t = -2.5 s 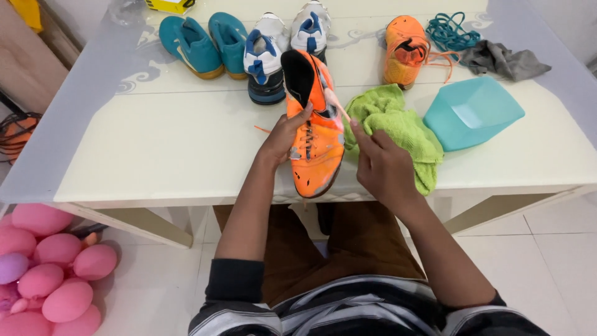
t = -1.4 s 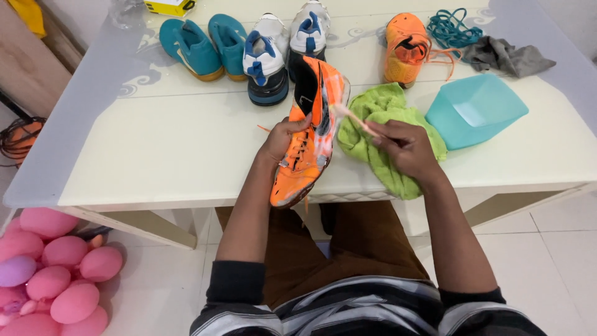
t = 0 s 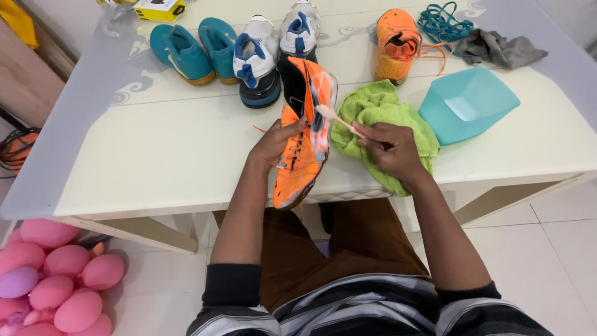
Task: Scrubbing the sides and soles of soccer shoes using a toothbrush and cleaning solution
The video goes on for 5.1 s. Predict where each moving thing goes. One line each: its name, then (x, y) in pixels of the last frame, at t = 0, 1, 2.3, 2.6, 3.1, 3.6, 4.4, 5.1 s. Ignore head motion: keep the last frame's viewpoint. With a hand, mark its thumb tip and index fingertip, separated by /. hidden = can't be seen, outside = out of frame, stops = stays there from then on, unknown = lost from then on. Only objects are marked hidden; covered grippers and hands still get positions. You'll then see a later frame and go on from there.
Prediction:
orange soccer shoe: (306, 133) (305, 136) (297, 132) (296, 130) (294, 129) (296, 129) (303, 131) (304, 135)
pink toothbrush: (341, 121) (352, 104) (348, 112) (343, 117) (341, 136) (342, 134) (338, 140) (521, 91)
left hand: (308, 119)/(304, 121) (311, 125)/(298, 116) (294, 119)/(300, 110) (292, 114)/(300, 106) (292, 112)/(298, 110) (293, 114)/(301, 113) (297, 114)/(294, 121) (308, 118)/(311, 110)
right hand: (361, 140)/(355, 124) (367, 129)/(360, 113) (365, 133)/(356, 119) (362, 137)/(354, 124) (359, 146)/(349, 135) (364, 148)/(354, 138) (363, 151)/(352, 142) (573, 114)/(544, 94)

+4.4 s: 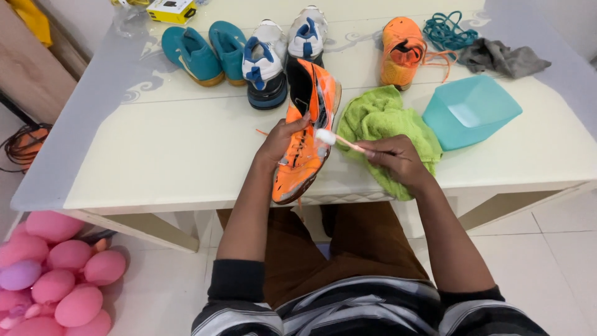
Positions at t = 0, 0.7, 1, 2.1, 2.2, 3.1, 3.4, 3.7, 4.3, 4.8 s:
pink toothbrush: (343, 142) (524, 99) (506, 106) (490, 120) (492, 118) (486, 109) (501, 105) (506, 104) (379, 88) (345, 114)
left hand: (303, 116)/(301, 122) (314, 120)/(317, 112) (312, 120)/(315, 115) (318, 116)/(324, 112) (318, 115)/(322, 112) (314, 118)/(323, 118) (315, 114)/(322, 114) (314, 113)/(326, 114) (310, 119)/(315, 116) (302, 121)/(309, 115)
right hand: (368, 154)/(357, 144) (574, 123)/(546, 102) (558, 125)/(526, 113) (529, 108)/(495, 116) (527, 107)/(494, 114) (523, 103)/(503, 104) (556, 105)/(530, 101) (547, 114)/(542, 104) (393, 114)/(392, 106) (363, 144)/(357, 134)

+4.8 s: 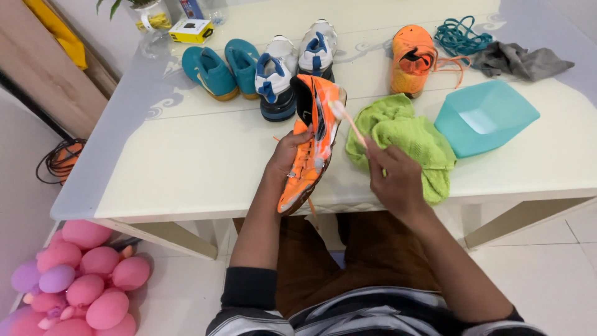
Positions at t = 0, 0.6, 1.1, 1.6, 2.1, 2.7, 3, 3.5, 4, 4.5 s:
pink toothbrush: (352, 124) (346, 142) (344, 131) (344, 133) (354, 121) (352, 123) (348, 129) (350, 128) (354, 118) (347, 132)
left hand: (312, 131)/(318, 125) (309, 130)/(315, 125) (312, 118)/(319, 124) (309, 121)/(316, 125) (305, 129)/(306, 132) (309, 125)/(315, 126) (303, 126)/(309, 127) (311, 119)/(318, 125) (316, 122)/(322, 122) (309, 125)/(318, 125)
right hand: (371, 154)/(364, 144) (367, 170)/(360, 161) (362, 155)/(358, 144) (359, 154)/(356, 143) (368, 145)/(363, 135) (364, 146)/(359, 135) (361, 152)/(356, 141) (363, 149)/(358, 140) (365, 144)/(362, 132) (359, 158)/(358, 144)

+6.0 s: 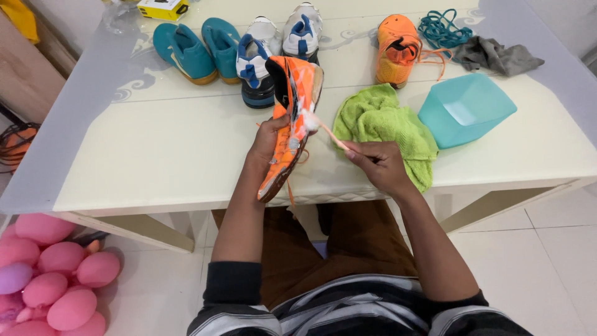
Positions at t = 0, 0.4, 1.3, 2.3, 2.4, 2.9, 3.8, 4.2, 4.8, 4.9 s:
orange soccer shoe: (293, 127) (295, 127) (293, 126) (303, 133) (300, 131) (301, 133) stops
pink toothbrush: (328, 132) (333, 125) (332, 135) (342, 115) (336, 123) (354, 103) (363, 92) (350, 96) (348, 105) (349, 91)
right hand: (347, 153)/(343, 143) (354, 145)/(345, 136) (352, 154)/(346, 144) (357, 141)/(355, 129) (353, 149)/(351, 137) (368, 131)/(359, 122) (374, 120)/(367, 108) (367, 118)/(362, 109) (366, 125)/(364, 118) (369, 107)/(364, 102)

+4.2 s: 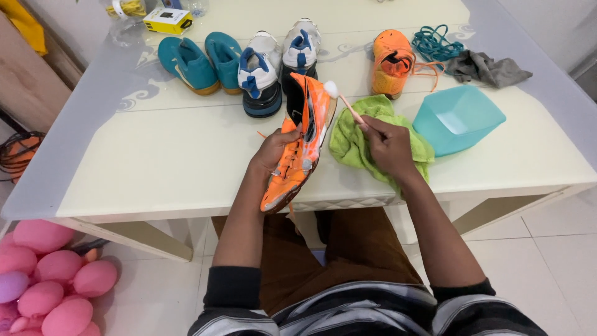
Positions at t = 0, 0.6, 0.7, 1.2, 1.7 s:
pink toothbrush: (347, 105) (344, 113) (345, 100) (343, 126) (358, 97)
left hand: (293, 132)/(300, 128) (302, 128)/(310, 129) (297, 130)/(304, 130) (310, 127)/(294, 126) (302, 127)/(310, 129)
right hand: (363, 126)/(358, 118) (362, 132)/(360, 126) (365, 115)/(359, 111) (372, 133)/(364, 125) (376, 114)/(370, 110)

